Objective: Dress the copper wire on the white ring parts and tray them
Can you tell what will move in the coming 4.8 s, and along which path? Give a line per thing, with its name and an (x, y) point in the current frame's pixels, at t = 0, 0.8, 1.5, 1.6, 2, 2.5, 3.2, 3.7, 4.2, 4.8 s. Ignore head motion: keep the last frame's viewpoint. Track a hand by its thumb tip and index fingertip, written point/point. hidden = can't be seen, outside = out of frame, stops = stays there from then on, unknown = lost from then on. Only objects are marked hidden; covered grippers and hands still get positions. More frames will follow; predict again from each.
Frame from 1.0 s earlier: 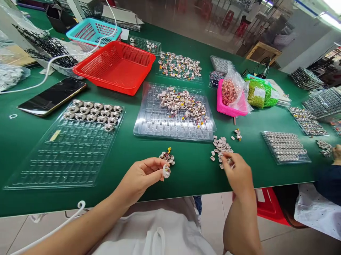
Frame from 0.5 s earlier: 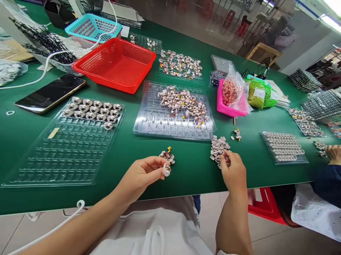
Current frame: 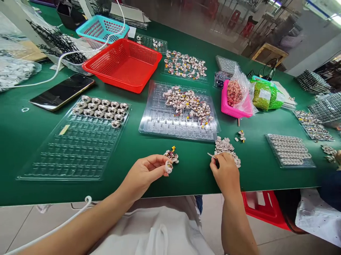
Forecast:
white ring part with copper wire: (168, 167) (163, 172) (163, 172) (162, 173) (164, 174) (165, 175) (167, 173) (167, 176) (165, 182) (178, 182)
metal tweezers: (214, 158) (179, 174) (186, 170) (186, 170) (184, 172) (185, 168) (183, 166) (181, 171) (178, 176) (183, 181)
left hand: (171, 166)/(171, 165) (167, 168)/(166, 166) (169, 169)/(167, 167) (168, 170)/(167, 168) (164, 171)/(168, 168) (163, 172)/(169, 168) (160, 174)/(174, 167) (162, 175)/(170, 172) (170, 178)/(166, 172) (177, 204)/(180, 163)
right hand: (214, 159)/(211, 159) (174, 171)/(170, 165) (171, 172)/(169, 170) (170, 173)/(168, 170) (169, 174)/(169, 170) (168, 173)/(168, 169) (170, 171)/(166, 166) (169, 174)/(163, 170) (169, 181)/(165, 173) (174, 182)/(169, 178)

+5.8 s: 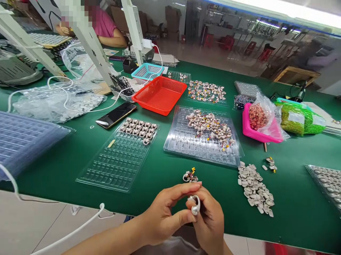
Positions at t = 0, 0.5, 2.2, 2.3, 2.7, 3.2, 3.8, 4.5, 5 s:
white ring part with copper wire: (195, 205) (191, 195) hidden hidden (139, 138) stops
white ring part with copper wire: (193, 177) (193, 177) (193, 177) (193, 177) (192, 184) (193, 184) (208, 186) (197, 195) (195, 199)
metal tweezers: (207, 219) (197, 207) hidden (209, 197) (198, 187) (199, 191) (219, 189) (216, 205) (211, 205)
left hand: (196, 218)/(202, 189) (188, 191)/(188, 195) unknown
right hand: (193, 206)/(188, 203) (194, 197)/(192, 186) unknown

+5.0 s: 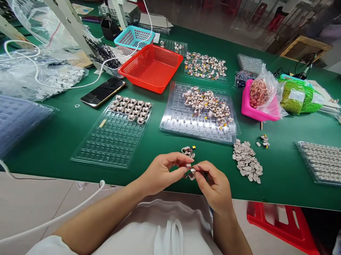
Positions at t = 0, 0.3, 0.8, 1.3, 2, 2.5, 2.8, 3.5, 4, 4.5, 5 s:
white ring part with copper wire: (191, 171) (192, 170) (192, 168) (190, 167) (190, 171) (191, 164) (192, 163) (192, 166) (192, 170) stops
metal tweezers: (207, 176) (204, 169) (205, 171) (201, 170) (202, 177) (203, 175) (203, 175) (204, 178) stops
left hand: (189, 170)/(192, 164) (190, 170)/(191, 166) (190, 169)/(189, 169) (189, 166)/(191, 161) (186, 168)/(192, 167) (189, 163)/(198, 159) (190, 163)/(198, 159) (191, 169)/(196, 163) (192, 174)/(194, 168) stops
right hand: (196, 173)/(193, 172) (197, 171)/(195, 170) (198, 170)/(195, 168) (195, 170)/(192, 168) (195, 174)/(189, 171) (196, 169)/(192, 164) (195, 169)/(192, 165) (195, 172)/(193, 168) (195, 174)/(192, 172) stops

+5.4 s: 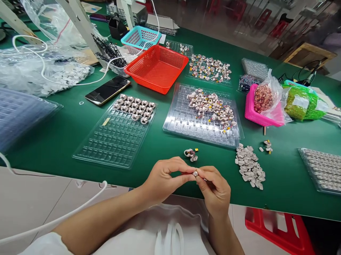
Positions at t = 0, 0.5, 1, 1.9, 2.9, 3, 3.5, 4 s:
white ring part with copper wire: (195, 174) (190, 186) (184, 191) (194, 176) (195, 172) stops
metal tweezers: (208, 182) (209, 187) (201, 189) (208, 186) (208, 178) (208, 174) (210, 173) (211, 181)
left hand: (194, 177)/(198, 173) (192, 194)/(190, 180) (187, 199)/(184, 185) (192, 180)/(188, 179) (197, 178)/(198, 169) (196, 179)/(198, 171) (201, 173)/(200, 171) (201, 174)/(201, 170)
right hand: (197, 178)/(196, 174) (193, 188)/(188, 187) (186, 191)/(183, 195) (201, 177)/(194, 173) (199, 176)/(198, 179) (199, 175)/(199, 178) stops

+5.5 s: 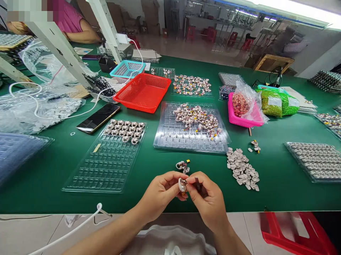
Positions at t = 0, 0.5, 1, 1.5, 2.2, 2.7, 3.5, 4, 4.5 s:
white ring part with copper wire: (182, 185) (181, 185) (183, 189) (188, 181) (183, 180) (182, 177) (182, 183) (178, 187) (181, 189)
metal tweezers: (198, 186) (197, 192) (194, 192) (195, 178) (192, 179) (196, 190) (193, 194) hidden hidden
left hand: (189, 183)/(189, 181) (189, 186)/(186, 182) (191, 191)/(186, 186) (184, 186)/(187, 181) (180, 183)/(184, 182) (183, 182)/(182, 180) (184, 188)/(183, 184) (180, 184)/(181, 189) (183, 189)/(183, 189)
right hand: (189, 185)/(187, 186) (187, 190)/(182, 190) (188, 193)/(185, 195) (187, 183)/(188, 185) (183, 181)/(185, 185) (186, 186)/(181, 186) (188, 190)/(182, 191) (186, 195)/(177, 193) (188, 194)/(179, 192)

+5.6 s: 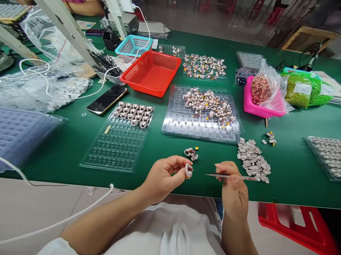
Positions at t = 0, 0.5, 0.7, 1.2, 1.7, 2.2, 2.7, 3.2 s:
white ring part with copper wire: (189, 171) (188, 170) (188, 171) (188, 171) (188, 172) (189, 174) (194, 174) (194, 176)
metal tweezers: (229, 176) (225, 185) (224, 185) (223, 184) (221, 181) (219, 177) (209, 177) (208, 175)
left hand: (191, 173)/(192, 168) (186, 170)/(190, 169) (187, 171)/(191, 168) (187, 171)/(191, 168) (187, 171)/(191, 168) (188, 172)/(193, 172) (195, 172)/(199, 171) (194, 176)/(202, 171)
right hand: (235, 175)/(216, 168) (222, 186)/(220, 181) (219, 186)/(218, 181) (218, 185)/(217, 181) (216, 182)/(215, 178) (218, 176)/(216, 175) (196, 179)/(196, 173) (195, 176)/(198, 178)

